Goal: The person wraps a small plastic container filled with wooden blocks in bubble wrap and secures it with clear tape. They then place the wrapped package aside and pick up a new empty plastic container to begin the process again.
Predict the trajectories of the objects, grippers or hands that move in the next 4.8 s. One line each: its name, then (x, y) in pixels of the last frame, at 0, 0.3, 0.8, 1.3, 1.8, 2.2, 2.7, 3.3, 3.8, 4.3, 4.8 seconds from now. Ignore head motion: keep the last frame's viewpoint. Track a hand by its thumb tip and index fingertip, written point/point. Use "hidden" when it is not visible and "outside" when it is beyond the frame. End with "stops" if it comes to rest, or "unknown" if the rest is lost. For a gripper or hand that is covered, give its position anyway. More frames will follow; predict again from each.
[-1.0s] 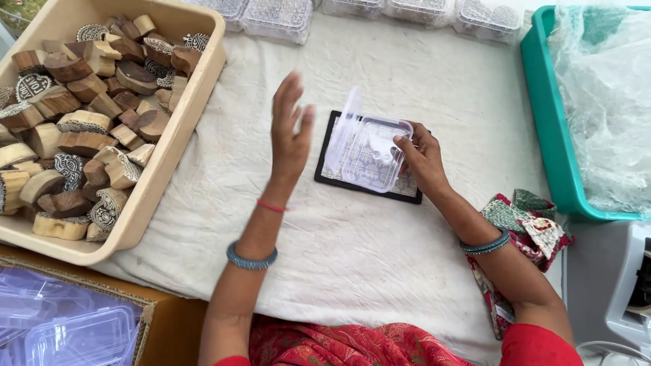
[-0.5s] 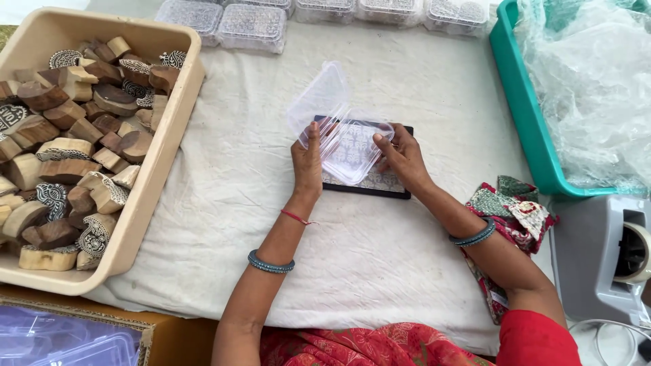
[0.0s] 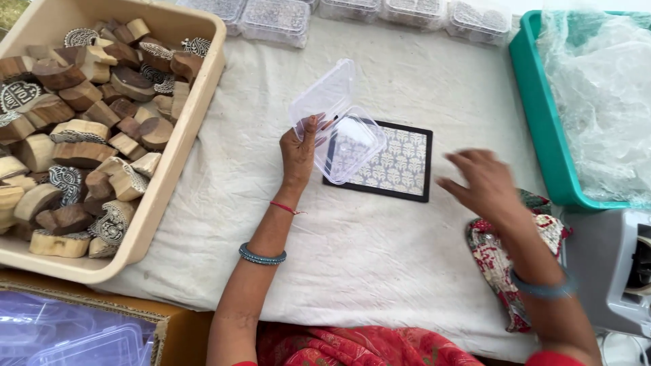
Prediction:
clear plastic container with hinged lid: (339, 127) (330, 125) (347, 134) (334, 128) (335, 132) (342, 137) (360, 160) (359, 160) (356, 151) (359, 157) (348, 135)
red and green patterned cloth: (506, 259) (504, 253) (370, 155) (334, 169) (334, 193) (342, 195) (313, 152) (335, 151) (337, 167) (346, 151) (389, 153)
left hand: (314, 120)/(324, 118) (304, 120)/(319, 118) (330, 130)/(343, 128) (315, 125)/(339, 126) (316, 126)/(338, 132) (324, 128)/(342, 132) (358, 160)/(358, 147) (357, 156)/(358, 144) (339, 139)/(358, 131) (355, 162)/(365, 138) (326, 137)/(330, 114)
right hand: (436, 183)/(448, 157) (509, 246)/(527, 212) (400, 161)/(402, 140) (358, 152)/(352, 135) (347, 190)/(344, 173) (358, 178)/(363, 164) (338, 151)/(344, 123) (362, 142)/(357, 128) (352, 155)/(347, 142) (366, 129)/(361, 112) (421, 133)/(411, 117)

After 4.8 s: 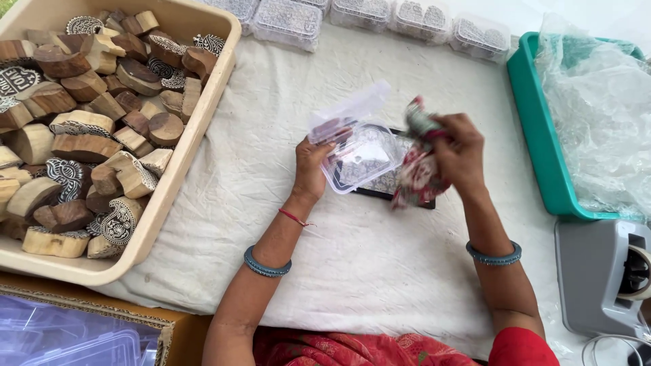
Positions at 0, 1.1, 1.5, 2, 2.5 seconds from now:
red and green patterned cloth: (419, 158) (387, 182) (377, 167) (390, 159) (377, 170)
left hand: (334, 143)/(339, 121) (323, 156)/(326, 131) (340, 158)/(345, 134) (346, 155)/(355, 139) (338, 150)/(348, 142)
right hand: (427, 143)/(418, 127) (401, 152)/(396, 141) (383, 166)/(375, 145) (390, 149)/(393, 132) (372, 160)/(373, 147)

